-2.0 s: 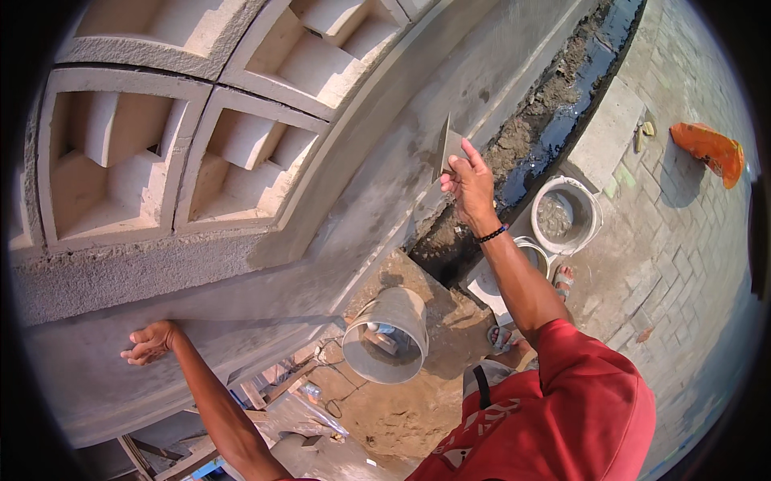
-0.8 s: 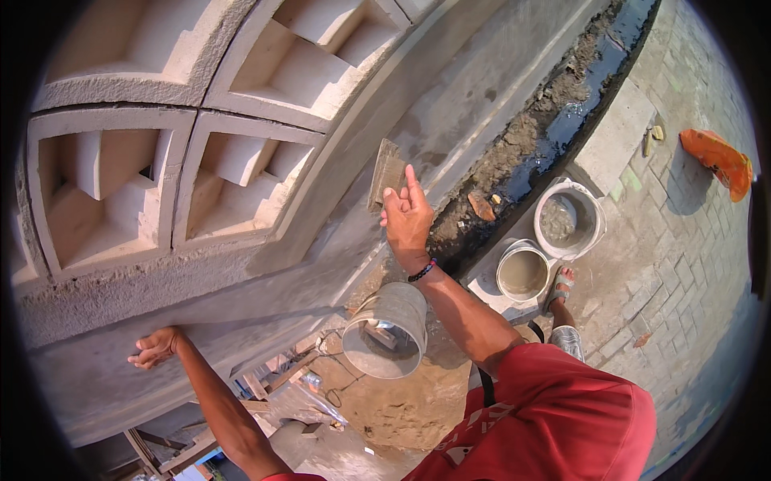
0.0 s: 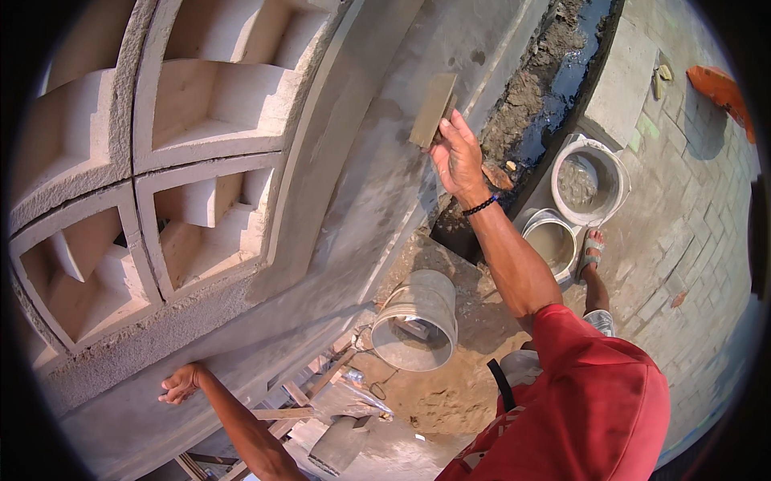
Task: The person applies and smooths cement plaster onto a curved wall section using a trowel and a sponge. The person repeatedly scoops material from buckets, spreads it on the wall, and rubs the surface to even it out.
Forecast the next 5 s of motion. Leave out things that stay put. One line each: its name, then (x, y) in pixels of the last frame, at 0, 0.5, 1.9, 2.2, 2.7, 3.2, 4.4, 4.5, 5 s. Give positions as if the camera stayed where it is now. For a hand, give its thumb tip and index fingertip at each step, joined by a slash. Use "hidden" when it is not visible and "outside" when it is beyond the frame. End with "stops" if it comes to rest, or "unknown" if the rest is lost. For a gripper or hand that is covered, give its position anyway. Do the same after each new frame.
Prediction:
flat rectangular plastering trowel: (432, 111) (406, 63) (356, 128) (408, 66) (369, 250) (649, 292) (643, 246) (655, 247) (702, 262)
left hand: (160, 383)/(161, 398) (159, 384)/(161, 399) (158, 383)/(160, 399) (159, 387)/(161, 402) (162, 373)/(165, 390) (226, 372)/(214, 361) (610, 396)/(610, 390) (604, 400)/(605, 394) (555, 405)/(551, 400)
right hand: (443, 122)/(435, 102) (407, 78)/(410, 49) (357, 150)/(378, 115) (410, 79)/(433, 47) (378, 262)/(382, 231) (648, 291)/(656, 272) (647, 250)/(638, 229) (659, 251)/(651, 229) (703, 263)/(703, 244)

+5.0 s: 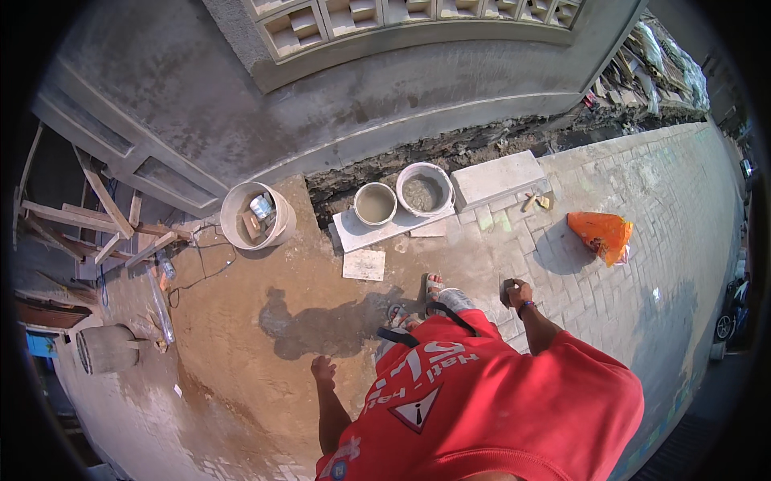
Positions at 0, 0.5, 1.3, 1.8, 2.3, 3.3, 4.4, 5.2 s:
flat rectangular plastering trowel: (507, 292) (538, 301) (541, 238) (470, 215) (441, 207) (444, 193) (486, 183) (492, 179)
left hand: (323, 355)/(321, 353) (371, 356)/(373, 359) (408, 343)/(409, 344) (385, 283)/(381, 283) (445, 370)/(446, 375) (387, 356)/(386, 360) (432, 273)/(424, 284) (446, 255)/(437, 266)
right hand: (507, 290)/(512, 280) (536, 300)/(538, 292) (546, 244)/(537, 245) (472, 223)/(466, 222) (448, 218)/(439, 213) (450, 205)/(447, 201) (485, 192)/(483, 195) (534, 173)/(541, 176)

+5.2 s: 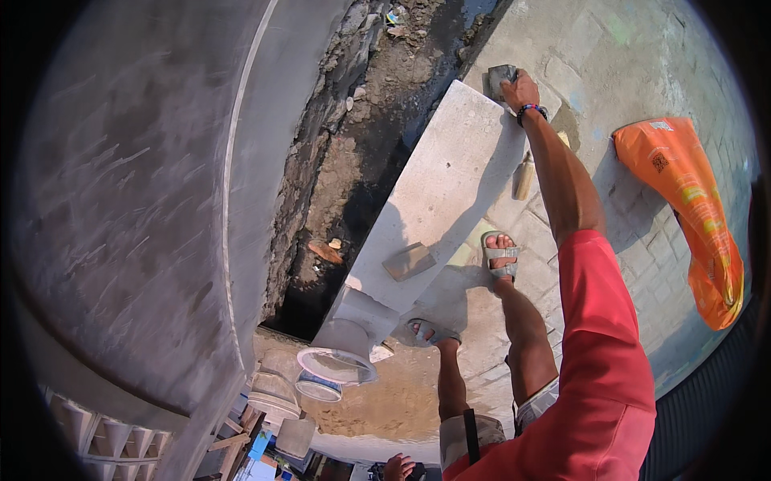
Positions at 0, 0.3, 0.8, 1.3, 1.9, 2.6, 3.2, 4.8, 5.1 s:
dark gray sponge block: (502, 82) (530, 129) (384, 451) outside (452, 435) (513, 458) (547, 436) (459, 168) (461, 156)
small white bucket of water: (319, 385) (319, 385) (319, 385) (319, 385) (319, 385) (335, 363) (340, 415) (469, 188) (469, 188)
left hand: (402, 449)/(404, 446) (401, 441)/(402, 434) (376, 469)/(352, 447) outside/(336, 469) (371, 386)/(377, 374) (358, 355)/(358, 345) (355, 407)/(357, 395) (445, 258)/(420, 244) (427, 378)/(418, 365)
right hand: (498, 83)/(517, 70) (550, 130)/(535, 121) (388, 454)/(371, 440) outside/(345, 469) (449, 429)/(459, 411) (506, 462)/(537, 434) (541, 438)/(561, 413) (470, 185)/(463, 157) (456, 174)/(457, 155)

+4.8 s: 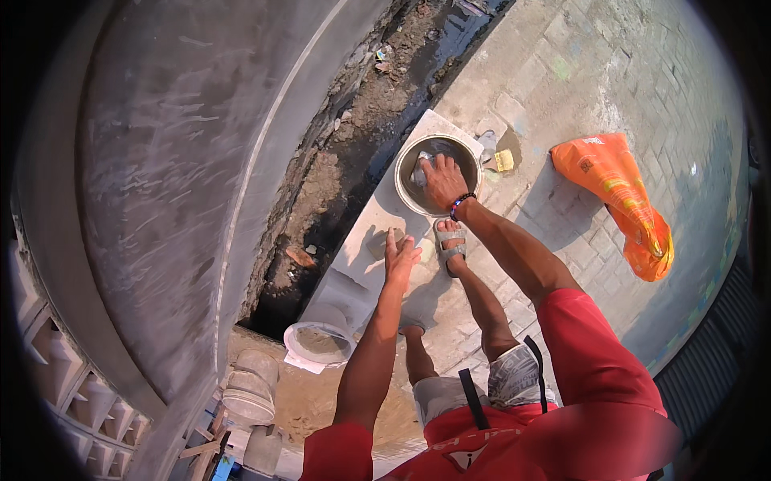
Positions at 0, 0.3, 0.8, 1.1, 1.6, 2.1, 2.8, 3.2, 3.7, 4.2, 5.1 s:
dark gray sponge block: (423, 170) (424, 164) (462, 187) (582, 248) (599, 318) (594, 254) hidden hidden hidden (71, 62) hidden
left hand: (412, 236)/(391, 231) (400, 347)/(390, 340) (370, 370)/(366, 361) (336, 358)/(330, 346) unknown
right hand: (430, 182)/(426, 162) (420, 177)/(421, 164) (477, 179)/(462, 171) (600, 246)/(585, 236) (605, 317)/(601, 305) (592, 261)/(609, 233) unknown

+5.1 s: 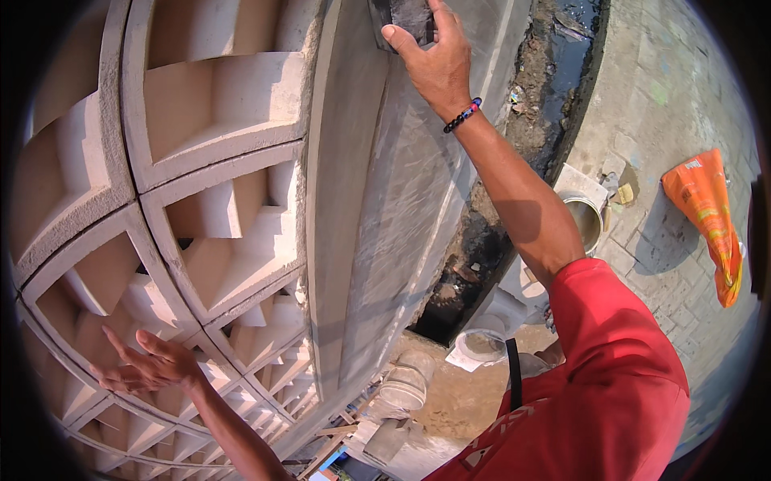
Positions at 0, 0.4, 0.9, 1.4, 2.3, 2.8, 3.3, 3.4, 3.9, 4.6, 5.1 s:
dark gray sponge block: (404, 20) (374, 148) (384, 123) (400, 89) (445, 9) (425, 11) (414, 53) (408, 75) (438, 25) (408, 8) outside
right hand: (391, 39)/outside (365, 188)/(395, 131) (371, 154)/(408, 99) (388, 121)/(423, 68) (474, 8)/outside (449, 13)/(432, 3) (437, 57)/(413, 45) (431, 78)/(408, 65) (447, 29)/(467, 1) (394, 23)/outside outside

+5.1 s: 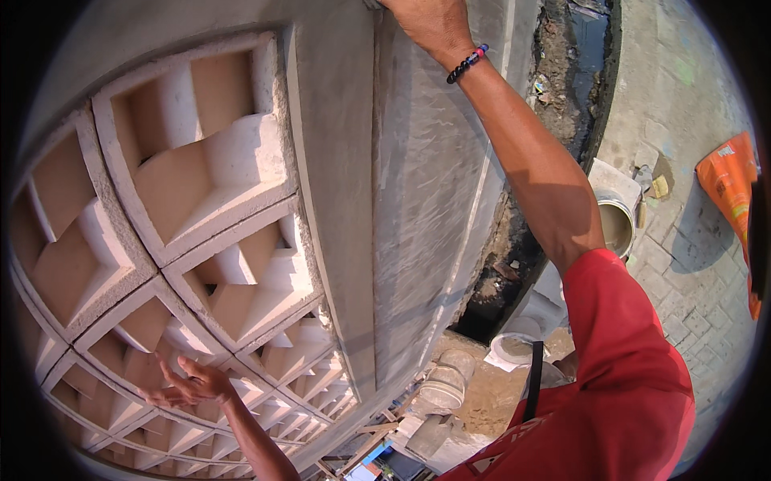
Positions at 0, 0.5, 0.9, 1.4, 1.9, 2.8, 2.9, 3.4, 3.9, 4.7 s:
dark gray sponge block: (375, 4) outside outside (358, 64) (358, 102) (598, 218) (601, 216) (604, 224) (638, 191) (367, 74)
right hand: outside outside (346, 16)/outside (343, 100)/(358, 45) (347, 137)/(360, 82) (593, 228)/(603, 212) (597, 222)/(606, 210) (601, 231)/(611, 213) (658, 192)/(634, 149) (352, 98)/(389, 38)

